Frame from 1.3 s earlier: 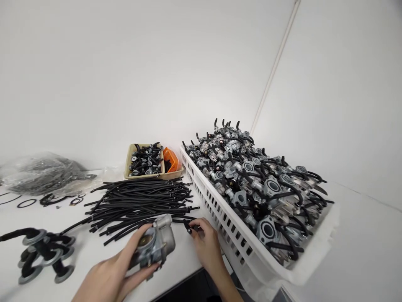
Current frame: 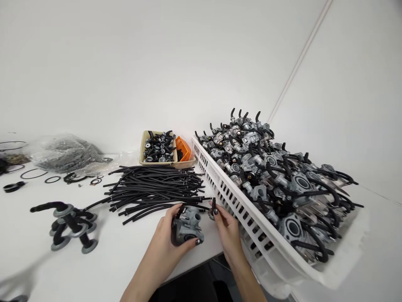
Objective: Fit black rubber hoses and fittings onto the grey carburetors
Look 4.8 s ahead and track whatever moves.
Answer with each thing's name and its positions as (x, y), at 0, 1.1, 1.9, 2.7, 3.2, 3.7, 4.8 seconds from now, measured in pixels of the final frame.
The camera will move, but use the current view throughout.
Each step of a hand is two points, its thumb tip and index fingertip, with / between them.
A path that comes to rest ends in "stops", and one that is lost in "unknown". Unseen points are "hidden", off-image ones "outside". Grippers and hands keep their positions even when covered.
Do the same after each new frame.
left hand: (189, 235)/(181, 205) (193, 239)/(189, 205) stops
right hand: (214, 210)/(211, 203) (216, 205)/(215, 206) (212, 213)/(210, 207) (207, 214)/(209, 211) (206, 213)/(204, 211) (209, 215)/(202, 209) (205, 215)/(202, 210)

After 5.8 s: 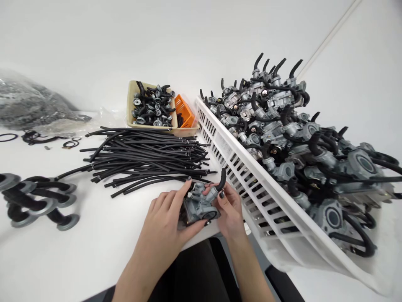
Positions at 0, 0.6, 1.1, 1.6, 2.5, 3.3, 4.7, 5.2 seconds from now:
right hand: (218, 191)/(213, 189) (215, 190)/(209, 181) (214, 193)/(209, 188) (222, 197)/(216, 189) (215, 197)/(209, 188) (220, 196)/(211, 189) (217, 196)/(214, 189) (212, 196)/(209, 185)

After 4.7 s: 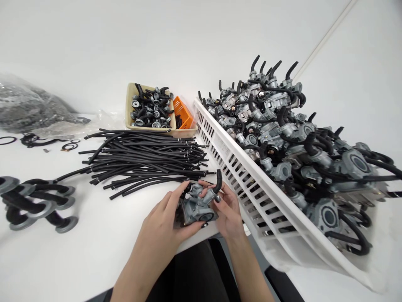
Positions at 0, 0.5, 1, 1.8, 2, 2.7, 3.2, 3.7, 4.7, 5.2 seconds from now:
right hand: (215, 196)/(212, 190) (211, 196)/(207, 186) (213, 194)/(208, 189) (218, 197)/(211, 191) (217, 197)/(212, 190) (213, 193)/(207, 183) (211, 192)/(209, 190) (219, 194)/(216, 191) (212, 197)/(209, 190) (219, 197)/(211, 189)

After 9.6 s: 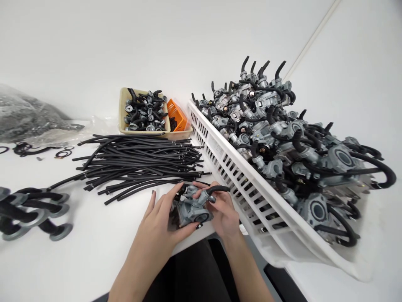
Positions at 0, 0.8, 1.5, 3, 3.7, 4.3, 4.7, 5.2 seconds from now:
right hand: (210, 199)/(205, 194) (205, 198)/(204, 184) (204, 196)/(202, 193) (206, 199)/(203, 190) (201, 198)/(201, 195) (211, 199)/(204, 192) (206, 197)/(201, 190) (205, 198)/(200, 191)

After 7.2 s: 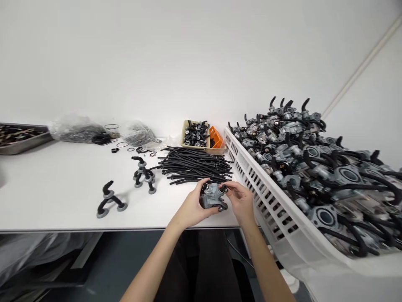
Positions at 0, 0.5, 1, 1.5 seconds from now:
grey metal carburetor: (212, 197) (200, 197) stops
metal cap fitting with curved black rubber sleeve: (223, 189) (203, 173) (198, 173) (202, 175)
left hand: (219, 209)/(211, 180) (202, 190)/(198, 181) (193, 184)/(195, 181) (192, 182)/(195, 181)
right hand: (223, 187)/(222, 185) (204, 173)/(204, 169) (198, 173)/(199, 168) (201, 175)/(202, 171)

